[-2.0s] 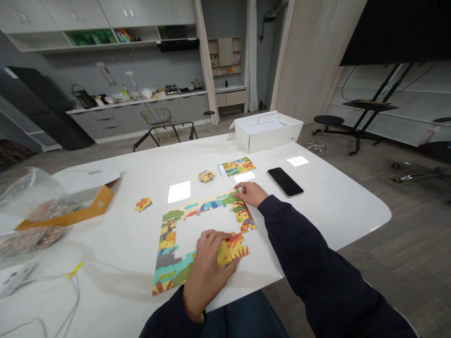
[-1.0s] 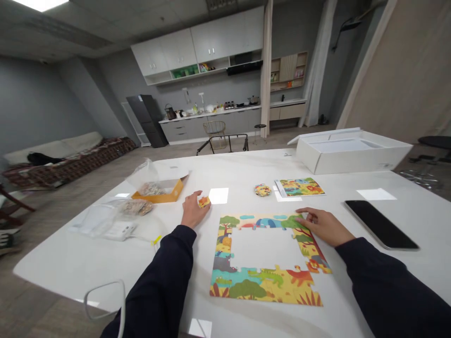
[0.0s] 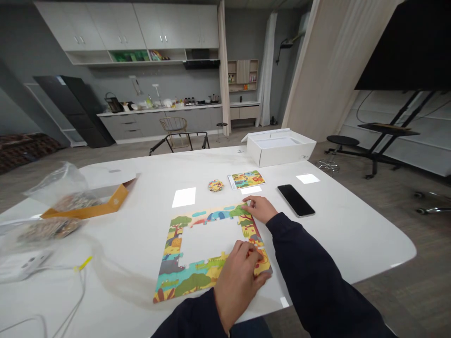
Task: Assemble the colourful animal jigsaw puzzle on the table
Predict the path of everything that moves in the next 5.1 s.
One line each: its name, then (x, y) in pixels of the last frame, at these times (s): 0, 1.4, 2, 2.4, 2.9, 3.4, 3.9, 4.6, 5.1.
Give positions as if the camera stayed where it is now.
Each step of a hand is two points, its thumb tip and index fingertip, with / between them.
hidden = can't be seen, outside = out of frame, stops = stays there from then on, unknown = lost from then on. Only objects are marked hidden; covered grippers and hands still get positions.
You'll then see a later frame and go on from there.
orange and yellow puzzle piece: (256, 245) (258, 255) (256, 252) (255, 252) (253, 245) stops
left hand: (272, 277)/(266, 267) (260, 280)/(265, 267) (260, 289)/(265, 261) (259, 292)/(265, 266) (245, 289)/(256, 274) (174, 205)/(176, 205) (182, 214)/(186, 213) stops
right hand: (243, 207)/(243, 203) (244, 210)/(244, 204) (244, 210)/(244, 204) (243, 210)/(244, 204) (242, 212)/(243, 204) (242, 209)/(243, 198) (244, 206)/(244, 198) (243, 200)/(242, 190) (213, 190)/(217, 179)

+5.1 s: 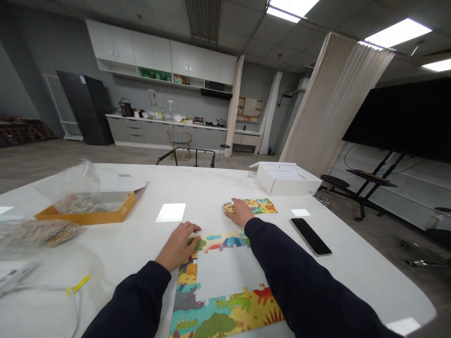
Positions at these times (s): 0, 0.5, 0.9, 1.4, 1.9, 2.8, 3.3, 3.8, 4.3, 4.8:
yellow puzzle piece with red and dark figure: (228, 207) (229, 203) (224, 235) (222, 240) (224, 261) stops
left hand: (198, 235)/(200, 233) (197, 234)/(200, 231) (226, 249)/(220, 231) (223, 250)/(222, 236) (217, 271)/(228, 250) (219, 268)/(221, 261) (208, 242)/(209, 237) stops
right hand: (227, 212)/(231, 201) (229, 206)/(230, 197) (225, 241)/(227, 222) (223, 238)/(227, 231) (252, 233)/(249, 226) (248, 239)/(245, 233) (238, 229)/(233, 210) (230, 214)/(226, 205) (230, 215)/(226, 204) (230, 208)/(229, 196)

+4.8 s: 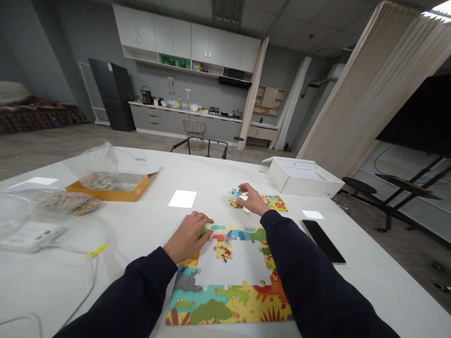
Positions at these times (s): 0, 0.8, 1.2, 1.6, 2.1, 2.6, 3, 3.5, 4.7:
blue and green elephant puzzle piece: (235, 193) (242, 248) (239, 250) (238, 250) (238, 250) (267, 246) (255, 249) stops
left hand: (211, 230)/(215, 225) (223, 251)/(226, 244) (222, 257)/(229, 252) stops
right hand: (239, 201)/(238, 189) (250, 253)/(244, 242) (247, 257)/(243, 245) (247, 258)/(240, 245) (247, 258)/(240, 245) (273, 252)/(270, 238) (263, 259)/(258, 244) (262, 259)/(256, 242) (270, 235)/(270, 238)

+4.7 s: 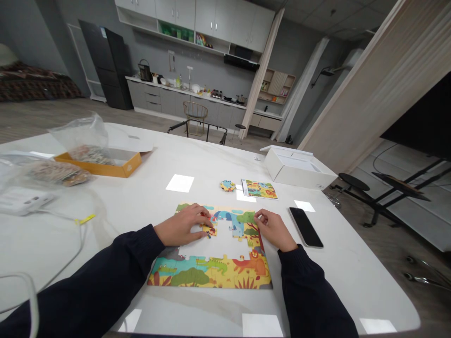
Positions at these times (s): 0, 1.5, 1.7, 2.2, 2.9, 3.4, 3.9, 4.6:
blue and yellow elephant puzzle piece: (227, 185) (227, 185) (227, 185) (227, 185) (227, 185) (225, 181) (232, 226) (226, 227)
right hand: (255, 218)/(255, 221) (253, 218)/(258, 224) (257, 214)/(260, 218) (239, 208)/(238, 190) (226, 190)/(228, 178) (221, 187)/(223, 177) (227, 241)/(230, 221) (227, 237)/(226, 223)

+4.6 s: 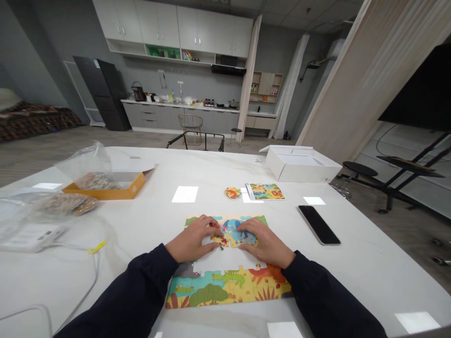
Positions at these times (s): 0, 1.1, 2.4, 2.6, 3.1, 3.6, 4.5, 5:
right hand: (240, 247)/(237, 232) (237, 251)/(237, 235) (241, 243)/(237, 230) (240, 243)/(237, 231) (240, 244)/(233, 240) (240, 243)/(234, 233) (253, 232)/(253, 227) (249, 235)/(252, 228)

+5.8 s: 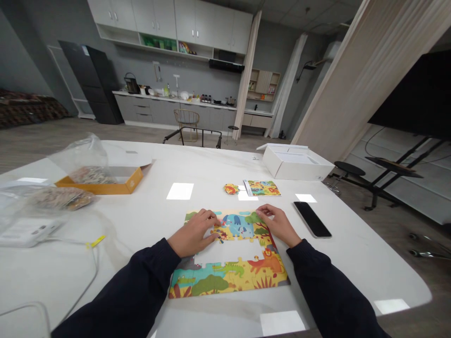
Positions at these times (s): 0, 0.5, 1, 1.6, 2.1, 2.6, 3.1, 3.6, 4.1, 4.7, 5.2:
orange lion puzzle piece: (231, 189) (231, 189) (230, 187) (231, 187) (263, 242) (255, 253) stops
right hand: (258, 212)/(258, 214) (229, 191)/(230, 183) (232, 191)/(230, 182) (234, 190)/(234, 183) (269, 252)/(262, 235) (261, 260)/(254, 246) (261, 258)/(256, 248) (260, 259)/(251, 252) (262, 251)/(255, 250) (247, 211)/(244, 196) (229, 194)/(227, 183)

